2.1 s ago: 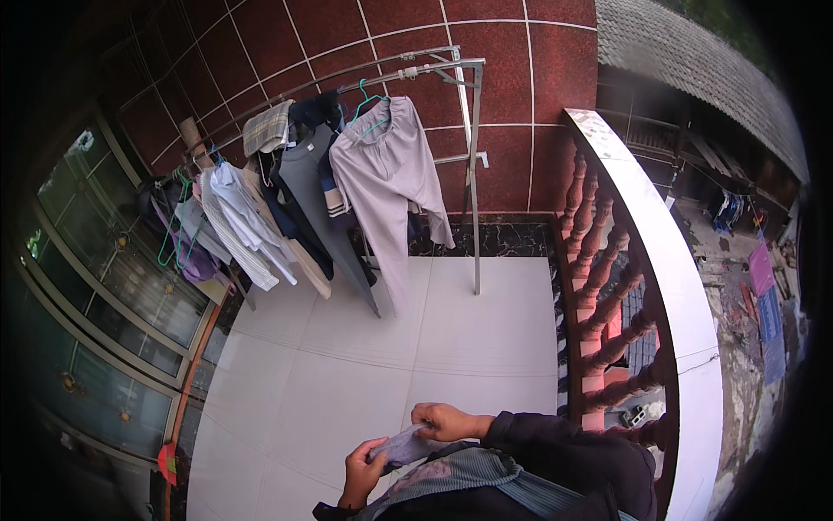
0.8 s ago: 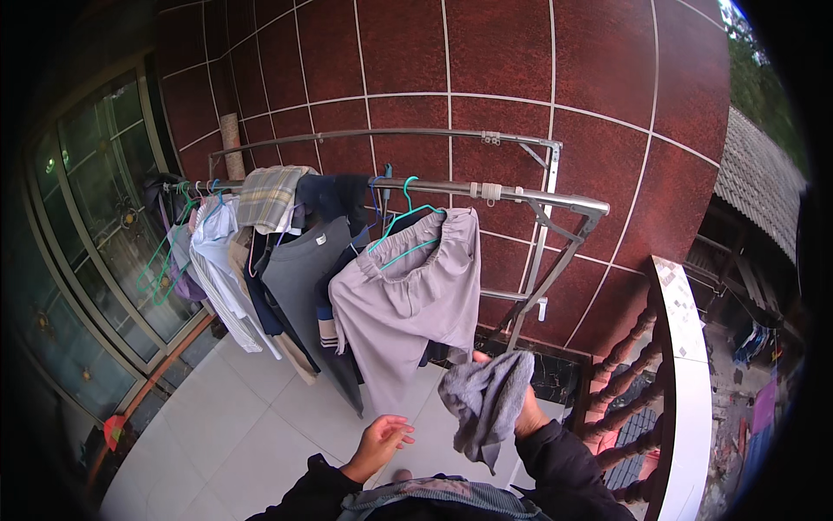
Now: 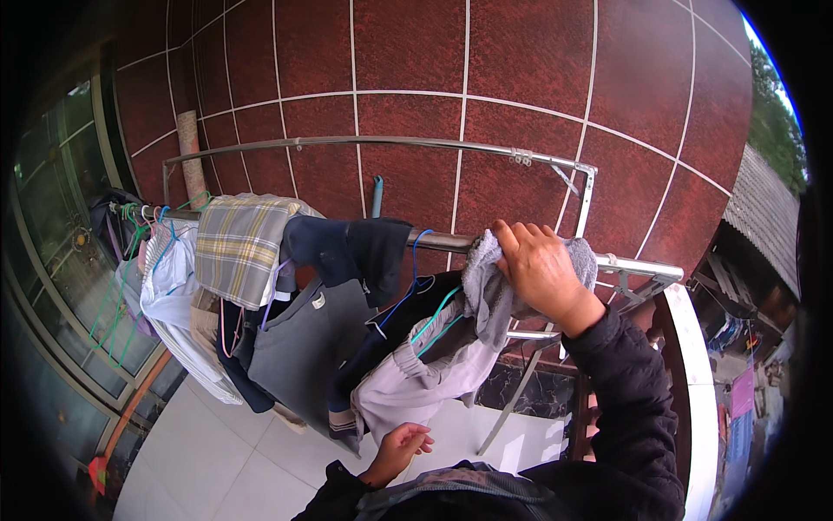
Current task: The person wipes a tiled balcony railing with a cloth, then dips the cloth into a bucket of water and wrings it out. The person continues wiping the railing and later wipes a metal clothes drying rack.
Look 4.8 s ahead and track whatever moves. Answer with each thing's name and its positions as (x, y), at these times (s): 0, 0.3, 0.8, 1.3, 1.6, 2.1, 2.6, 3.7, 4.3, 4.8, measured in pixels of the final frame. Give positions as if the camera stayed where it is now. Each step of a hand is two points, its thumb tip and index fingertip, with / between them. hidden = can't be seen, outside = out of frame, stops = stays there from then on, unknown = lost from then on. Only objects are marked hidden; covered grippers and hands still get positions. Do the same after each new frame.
grey-lilac cleaning cloth: (501, 276) (530, 289) (549, 264) (710, 318) (695, 325) (638, 283) (620, 253) (478, 134) (394, 173) (437, 176)
left hand: (422, 435)/(428, 432) (409, 433)/(413, 429) (408, 433)/(411, 430) (446, 403)/(449, 399) (498, 352)/(490, 329) (604, 273)/(584, 252) (614, 276)/(580, 272) (613, 285)/(583, 285) stops
right hand: (500, 258)/(501, 223) (546, 263)/(529, 223) (592, 226)/(586, 202) (730, 302)/(722, 290) (710, 306)/(699, 298) (641, 274)/(629, 258) (621, 224)/(611, 230) (487, 93)/(486, 88) (399, 151)/(396, 146) (449, 151)/(443, 150)

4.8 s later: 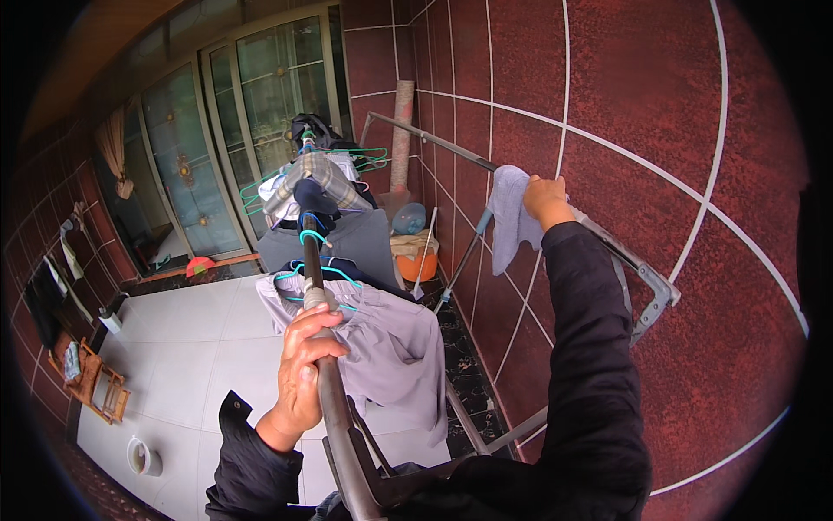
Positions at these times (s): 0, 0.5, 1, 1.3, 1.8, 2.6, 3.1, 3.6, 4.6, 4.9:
grey-lilac cleaning cloth: (510, 212) (551, 237) (625, 220) (583, 201) (530, 204) (619, 276) (629, 277) (584, 262) (648, 236) (652, 303)
left hand: (309, 362)/(341, 351) (317, 359)/(351, 344) (317, 361)/(352, 347) (320, 362)/(355, 346) (312, 362)/(348, 345) (315, 365)/(351, 345) stops
right hand: (532, 190)/(536, 189) (574, 190)/(576, 186) (649, 160)/(642, 150) (608, 147)/(605, 153) (560, 130)/(543, 125) (596, 227)/(611, 217) (646, 280)/(643, 260) (593, 228)/(593, 215) (677, 186)/(689, 187) (659, 254)/(674, 245)

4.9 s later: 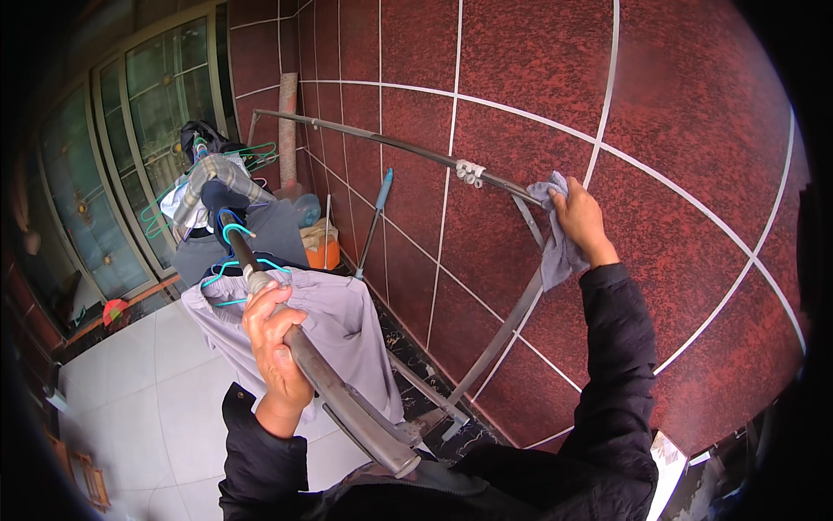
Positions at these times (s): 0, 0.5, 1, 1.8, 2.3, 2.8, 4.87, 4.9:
grey-lilac cleaning cloth: (558, 232) (551, 232) (534, 242) (550, 227) (546, 248) (522, 406) (150, 234) (151, 225)
left hand: (279, 347)/(303, 320) (289, 343)/(310, 315) (296, 341)/(311, 315) (294, 339)/(315, 307) (291, 336)/(311, 308) (291, 390)/(284, 354) (134, 264)/(138, 255) (135, 260)/(140, 251)
right hand: (556, 190)/(568, 180) (571, 223)/(564, 194) (551, 213)/(548, 195) (575, 206)/(567, 178) (563, 243)/(563, 217) (525, 386)/(523, 379) (157, 215)/(162, 212) (157, 204)/(162, 200)

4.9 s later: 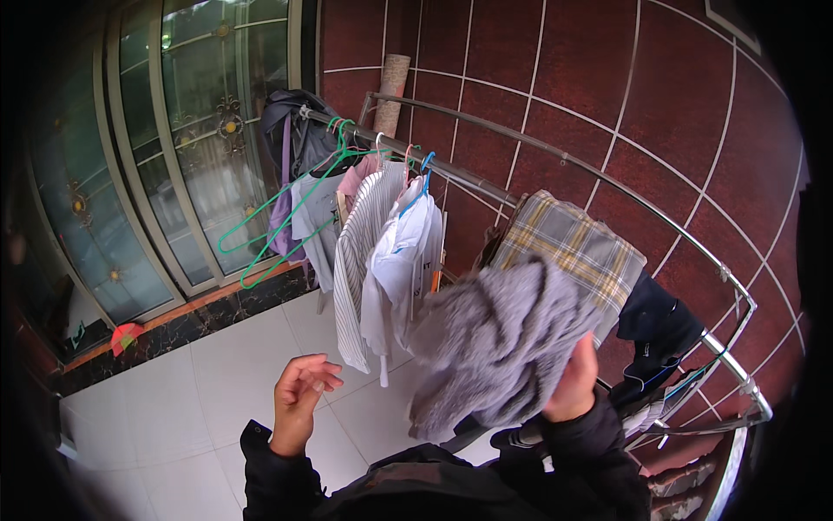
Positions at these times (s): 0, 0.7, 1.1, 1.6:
grey-lilac cleaning cloth: (492, 345) (457, 186) (463, 186) (538, 150)
white shirt on blue hanger: (401, 260) (397, 230) (386, 222) (380, 201)
left hand: (319, 383)/(325, 361) (422, 222)/(406, 210) (412, 222)/(418, 207) (394, 215)/(416, 197)
right hand: (574, 312)/(516, 283) (466, 183)/(463, 155) (472, 200)/(468, 165) (542, 115)/(543, 116)

